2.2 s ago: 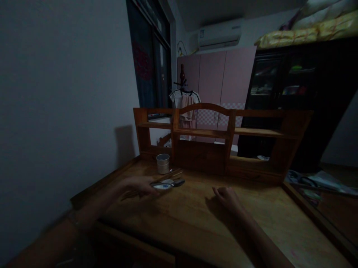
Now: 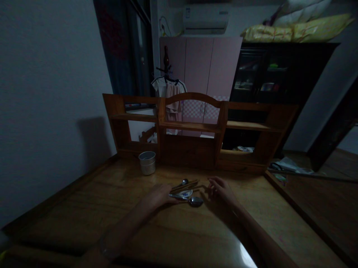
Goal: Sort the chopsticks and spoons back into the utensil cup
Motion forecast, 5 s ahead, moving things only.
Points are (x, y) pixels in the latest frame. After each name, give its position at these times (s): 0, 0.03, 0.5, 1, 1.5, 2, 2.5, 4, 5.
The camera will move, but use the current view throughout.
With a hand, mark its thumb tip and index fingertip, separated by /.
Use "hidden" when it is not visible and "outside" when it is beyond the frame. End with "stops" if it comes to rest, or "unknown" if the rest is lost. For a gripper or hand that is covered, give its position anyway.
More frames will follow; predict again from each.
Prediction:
gray utensil cup: (148, 163) (148, 163) (148, 163) (147, 162) (184, 163) (195, 181) (199, 185) (203, 185) (199, 190)
pair of wooden chopsticks: (182, 189) (182, 188) (175, 192) (175, 192) (175, 192) hidden hidden hidden hidden
pair of wooden chopsticks: (181, 187) (181, 187) (174, 190) (174, 190) (174, 190) hidden hidden hidden hidden
left hand: (179, 202)/(174, 192) (178, 203)/(173, 192) (170, 193)/(165, 186) (155, 166)/(139, 156) (182, 169)/(179, 155) (197, 194)/(190, 170) (198, 203)/(194, 180) (199, 202)/(197, 175) (194, 193)/(196, 176)
right hand: (211, 180)/(208, 180) (212, 180)/(209, 180) (214, 179)/(212, 182) (215, 179)/(214, 185) (210, 184)/(211, 170) (197, 197)/(202, 176) (198, 202)/(202, 179) (201, 201)/(201, 187) (200, 195)/(203, 176)

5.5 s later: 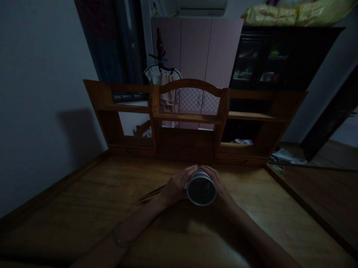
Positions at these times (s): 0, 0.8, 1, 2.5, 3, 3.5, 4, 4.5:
gray utensil cup: (201, 187) (198, 186) (199, 187) (201, 187) (202, 187) (203, 180) (201, 172) (199, 173)

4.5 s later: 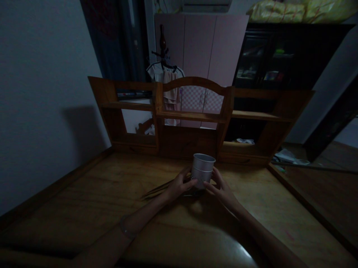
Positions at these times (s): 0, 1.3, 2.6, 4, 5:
gray utensil cup: (202, 171) (221, 165) stops
left hand: (198, 180)/(199, 168) (196, 180)/(199, 167) (192, 179)/(192, 174) (189, 179)/(187, 178) (186, 177)/(188, 177)
right hand: (207, 183)/(208, 165) (214, 174)/(225, 161) (209, 184)/(206, 178) (205, 186)/(200, 179) (208, 184)/(205, 183)

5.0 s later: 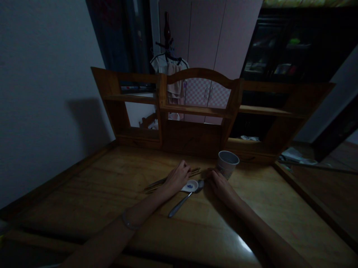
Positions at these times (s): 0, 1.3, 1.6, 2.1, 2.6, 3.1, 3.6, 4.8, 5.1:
pair of wooden chopsticks: hidden hidden hidden hidden hidden (193, 175) (199, 173) (207, 167) (210, 170)
left hand: (189, 172)/(191, 172) (190, 172)/(190, 172) (192, 177)/(187, 172) (191, 174)/(189, 172) (192, 168)/(189, 169) (196, 170)/(197, 168) (198, 177)/(201, 171) (208, 178)/(211, 180) (210, 183)/(213, 185)
right hand: (211, 180)/(208, 179) (212, 177)/(207, 175) (212, 178)/(208, 176) (212, 178)/(208, 175) (212, 177)/(208, 174) (214, 174)/(210, 171) (216, 174)/(213, 170) (219, 178)/(215, 166) (219, 181)/(214, 169)

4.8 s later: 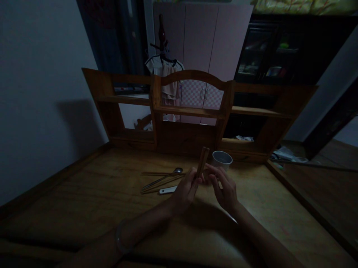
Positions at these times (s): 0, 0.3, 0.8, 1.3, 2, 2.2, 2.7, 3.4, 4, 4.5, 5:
pair of wooden chopsticks: (200, 167) (203, 170) (208, 172) (208, 167) (207, 169) (206, 168) (204, 174) (241, 117) (222, 145) (221, 147) (221, 149)
left hand: (201, 178)/(204, 180) (203, 183)/(206, 185) (208, 188)/(213, 181) (206, 188)/(210, 190) (207, 192)/(210, 196) (207, 191)/(209, 195) (206, 191)/(210, 195) (205, 187)/(209, 185) (205, 189)/(210, 189) stops
right hand: (212, 177)/(208, 166) (212, 181)/(206, 169) (210, 182)/(204, 176) (208, 176)/(206, 181) (205, 179)/(206, 178) (205, 179)/(205, 179) (208, 168)/(208, 168) (252, 106)/(247, 110) (223, 138)/(228, 143) unknown

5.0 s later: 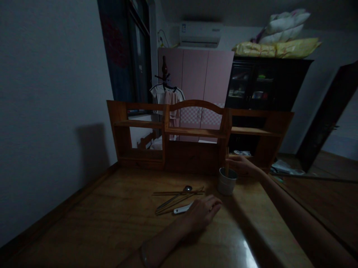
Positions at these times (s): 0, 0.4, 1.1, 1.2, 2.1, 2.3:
white ceramic spoon: (185, 208) (185, 208) (185, 208) (185, 208) (191, 204) (191, 203)
large metal spoon: (195, 217) (195, 217) (195, 217) (195, 217) (188, 212) (187, 213)
left hand: (221, 207)/(224, 206) (209, 189)/(212, 188) (193, 189)/(193, 189) (194, 194)/(192, 192) (192, 195)/(188, 193) (193, 193)/(189, 191)
right hand: (227, 160)/(228, 164) (237, 169)/(235, 162) (209, 195)/(204, 193) (208, 196)/(204, 194) (205, 200)/(203, 198) (205, 201)/(202, 197)

